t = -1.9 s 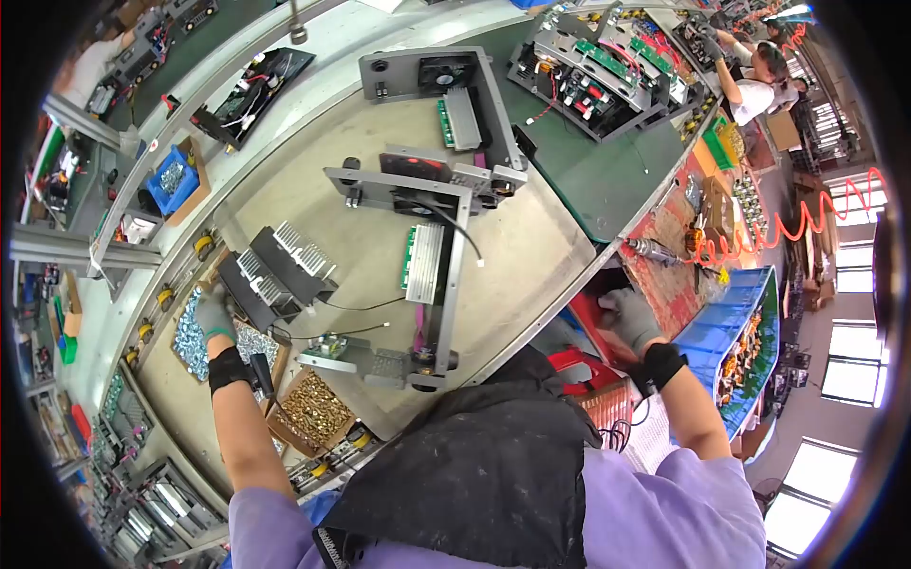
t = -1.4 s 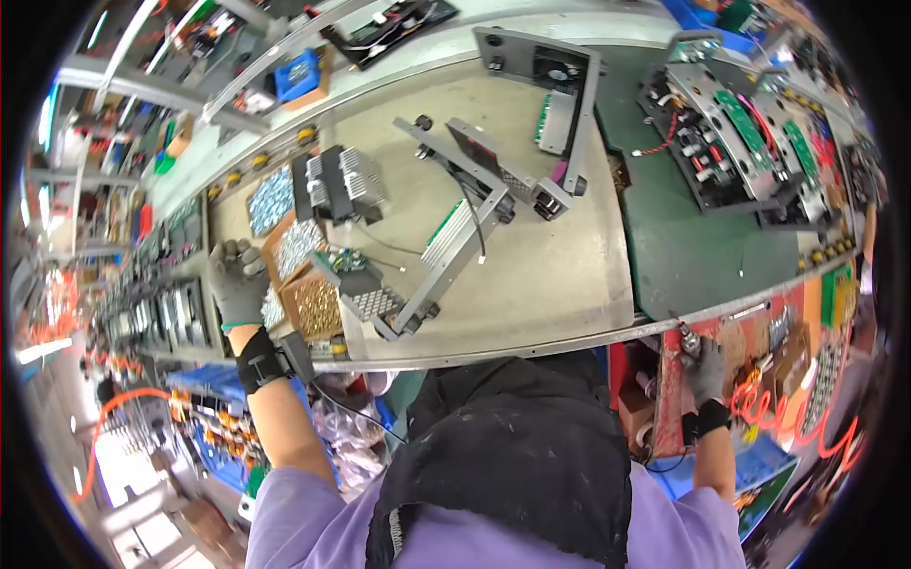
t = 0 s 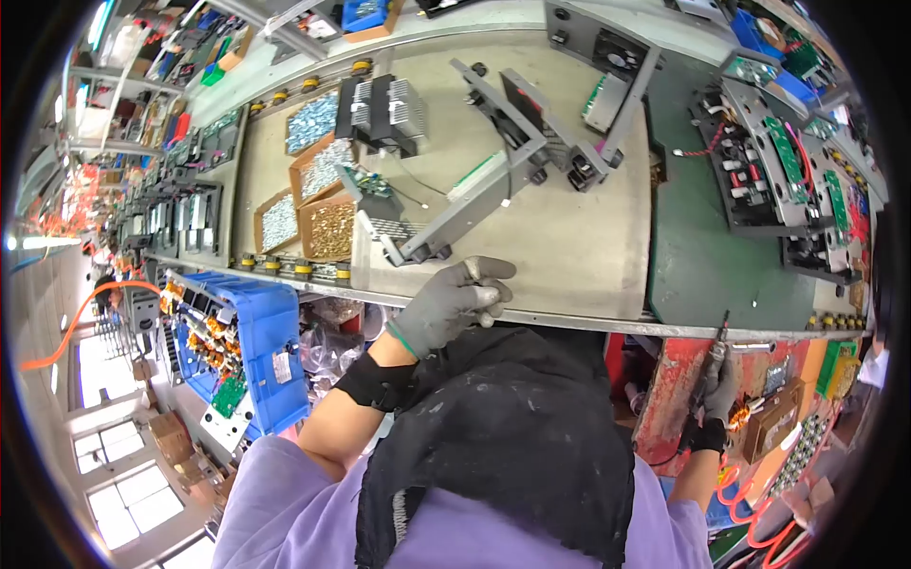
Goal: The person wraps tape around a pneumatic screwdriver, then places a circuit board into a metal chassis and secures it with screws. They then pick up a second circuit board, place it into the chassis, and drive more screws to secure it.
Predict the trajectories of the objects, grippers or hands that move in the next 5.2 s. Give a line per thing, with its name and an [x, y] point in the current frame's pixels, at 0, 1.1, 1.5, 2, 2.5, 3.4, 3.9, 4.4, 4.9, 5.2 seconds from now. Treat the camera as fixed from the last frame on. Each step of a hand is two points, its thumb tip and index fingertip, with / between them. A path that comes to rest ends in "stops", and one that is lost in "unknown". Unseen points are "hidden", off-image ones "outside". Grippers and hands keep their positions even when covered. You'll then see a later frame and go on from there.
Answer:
silver pneumatic screwdriver: [713, 367] [586, 309] [585, 291] [583, 285] [572, 280] [705, 353] [696, 369] stops
roll of white masking tape: hidden hidden hidden hidden hidden hidden hidden hidden [617, 444] [575, 397]
left hand: [498, 295]/[510, 273] [573, 244]/[583, 258] [585, 289]/[590, 261] [596, 267]/[583, 271] [584, 268]/[578, 273] [560, 246]/[583, 235] [579, 246]/[591, 236] [578, 247]/[585, 225] [587, 257]/[587, 229] [584, 274]/[596, 251]
right hand: [713, 360]/[727, 345] [605, 308]/[588, 294] [564, 333]/[592, 308] [571, 316]/[602, 294] [556, 320]/[582, 292] [699, 368]/[721, 355] [589, 419]/[595, 420] [613, 449]/[633, 447] [601, 450]/[619, 441] [582, 413]/[592, 407]

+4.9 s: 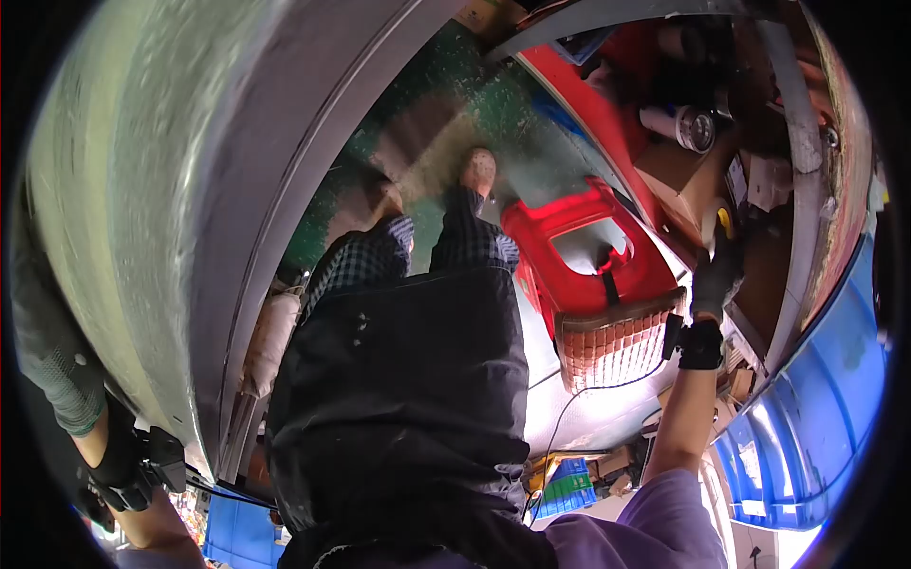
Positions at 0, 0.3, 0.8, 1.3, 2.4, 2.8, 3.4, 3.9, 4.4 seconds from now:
roll of white masking tape: [720, 225] [610, 304] hidden hidden hidden hidden hidden hidden hidden
right hand: [705, 250]/[721, 219] [663, 343]/[668, 276] unknown

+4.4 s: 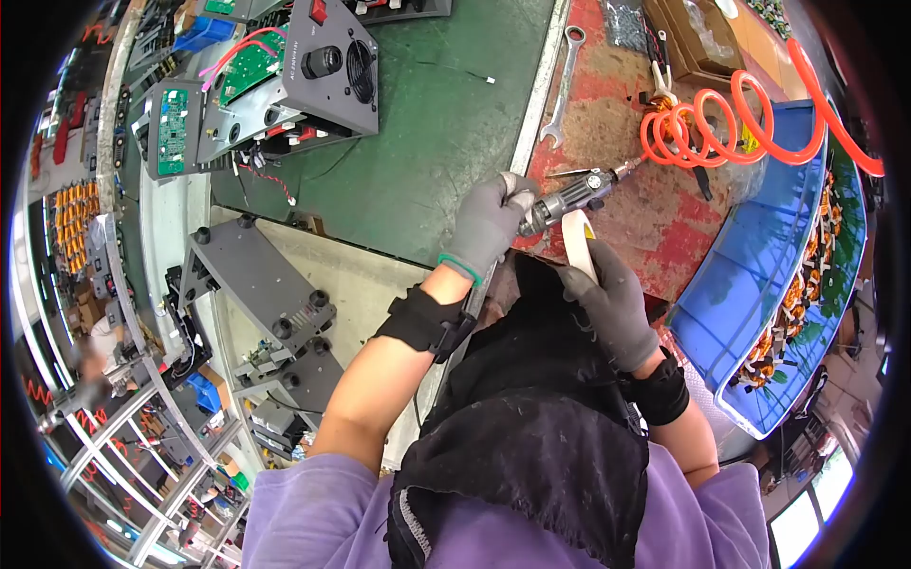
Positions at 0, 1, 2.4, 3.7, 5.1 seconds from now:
silver pneumatic screwdriver: [567, 199] [573, 216] [575, 201] [604, 229] [608, 219]
roll of white masking tape: [579, 248] [541, 289] [615, 297] [627, 275] [657, 266]
left hand: [525, 195]/[529, 189] [552, 339]/[551, 291] [537, 209]/[528, 191] [599, 236]/[595, 232] [621, 227]/[611, 228]
right hand: [566, 275]/[575, 250] [591, 311]/[594, 282] [623, 333]/[611, 316] [611, 278]/[628, 286] [641, 273]/[664, 278]

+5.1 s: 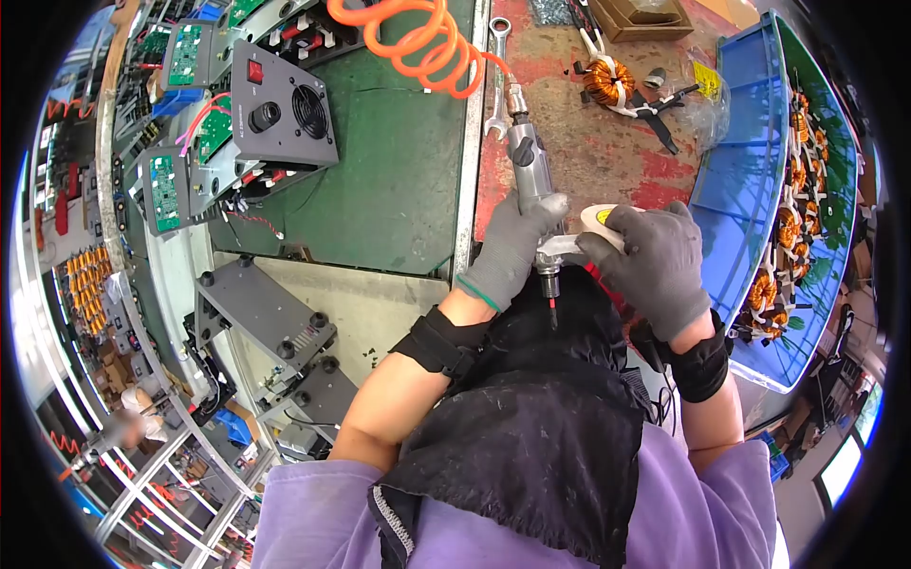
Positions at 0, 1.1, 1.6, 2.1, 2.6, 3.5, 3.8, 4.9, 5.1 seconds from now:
silver pneumatic screwdriver: [534, 192] [542, 189] [559, 223] [557, 219] [569, 244] [537, 134] [542, 127] stops
roll of white masking tape: [605, 228] [653, 229] [621, 230] [617, 230] [611, 174] [614, 174] [642, 168] [545, 200] [570, 208]
black-handled knife: [662, 132] [662, 132] [662, 132] [662, 132] [662, 132] [662, 132] [662, 132] [674, 149] [613, 221]
crumpled scrap of white tape: hidden hidden hidden hidden [679, 189] [661, 173] [641, 205] [509, 122] [556, 129]
left hand: [558, 197]/[557, 201] [548, 184]/[557, 160] [570, 230]/[584, 199] [581, 233]/[581, 204] [588, 255]/[588, 224] [550, 142]/[513, 133] [642, 208]/[639, 172] [547, 203]/[552, 150] [572, 222]/[582, 161]
right hand: [588, 239]/[617, 239] [656, 248]/[653, 204] [639, 247]/[619, 232] [598, 236]/[599, 227] [715, 159]/[703, 157] [711, 156]/[698, 156] [695, 199]/[681, 187] [704, 171]/[700, 165] [647, 229]/[641, 229]

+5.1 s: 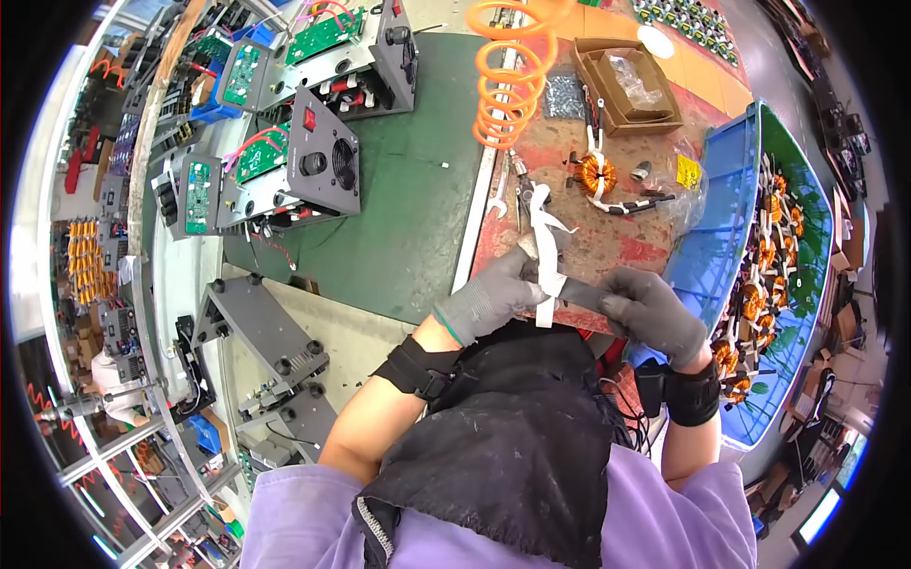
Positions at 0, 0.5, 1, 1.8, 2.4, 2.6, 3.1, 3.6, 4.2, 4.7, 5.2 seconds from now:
silver pneumatic screwdriver: [527, 199] [527, 199] [527, 199] [527, 199] [527, 199] [527, 199] [527, 199] [527, 199] [544, 231] [576, 253] [566, 281]
roll of white masking tape: [547, 282] [554, 292] [545, 282] [553, 278] [547, 281] [556, 284] [552, 288] [566, 285] [578, 333] [639, 299] [620, 300]
black-handled knife: [581, 294] [597, 289] [656, 217] [636, 246] stops
crumpled scrap of white tape: [545, 216] [573, 279] [573, 298] [654, 274] [709, 255] [732, 248] stops
left hand: [546, 293]/[562, 245] [554, 302]/[564, 295] [546, 315]/[555, 291] [552, 310]/[575, 276] [549, 312]/[555, 251] [554, 314]/[563, 255] [554, 316]/[554, 250] [566, 314]/[546, 240] [538, 243]/[562, 227] [596, 275]/[603, 221] [608, 289]/[600, 243]
right hand: [606, 302]/[602, 302] [597, 305]/[595, 299] [672, 245]/[674, 231] [718, 263]/[713, 263] [717, 265]/[722, 244] [731, 247]/[748, 241] [763, 228]/[781, 205] [568, 300]/[579, 269] [600, 345]/[584, 343] [654, 310]/[639, 319] [621, 305]/[624, 314]

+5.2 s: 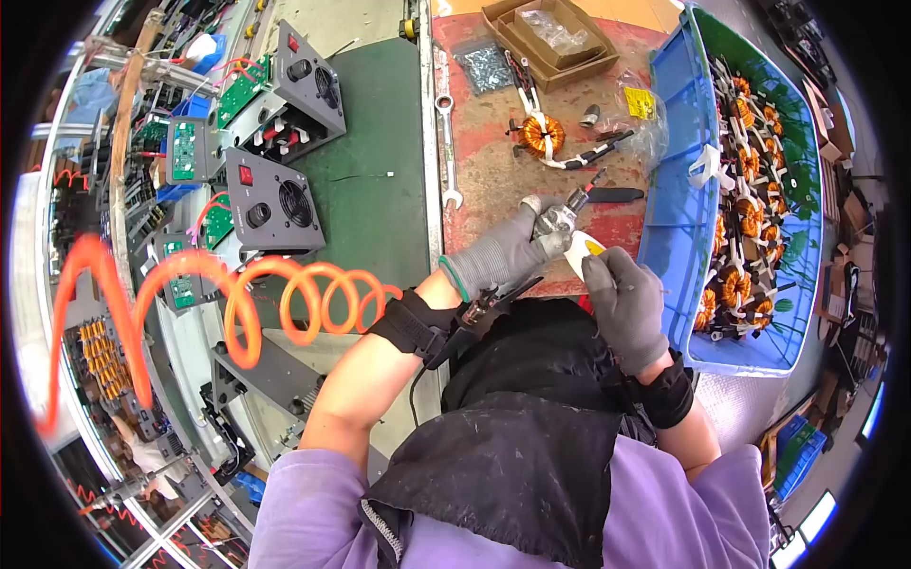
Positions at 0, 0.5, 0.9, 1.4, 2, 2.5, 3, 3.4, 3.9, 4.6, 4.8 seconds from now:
silver pneumatic screwdriver: [530, 253] [542, 241] [546, 258] [528, 246] [554, 298] [576, 394] [573, 382] [516, 293] [478, 282] [491, 282] [468, 269]
roll of white masking tape: [588, 257] [603, 250] [602, 238] [601, 239] [564, 234] [564, 296] [569, 263] [597, 313] [623, 321] [630, 318] [597, 261]
left hand: [572, 250]/[557, 204] [565, 220]/[562, 212] [573, 207]/[577, 213] [566, 210]/[550, 195] [591, 271]/[590, 264] [592, 406]/[561, 341] [566, 406]/[544, 342] [538, 289]/[511, 258] [488, 265]/[510, 234] [501, 248]/[524, 253] [508, 263]/[506, 222]
right hand: [589, 264]/[598, 271] [593, 255]/[610, 258] [587, 239]/[610, 245] [587, 231]/[610, 249] [610, 259]/[559, 265] [613, 237]/[554, 276] [594, 287]/[565, 243] [631, 403]/[603, 312] [632, 346]/[637, 341] [628, 324]/[641, 321] [577, 277]/[594, 272]

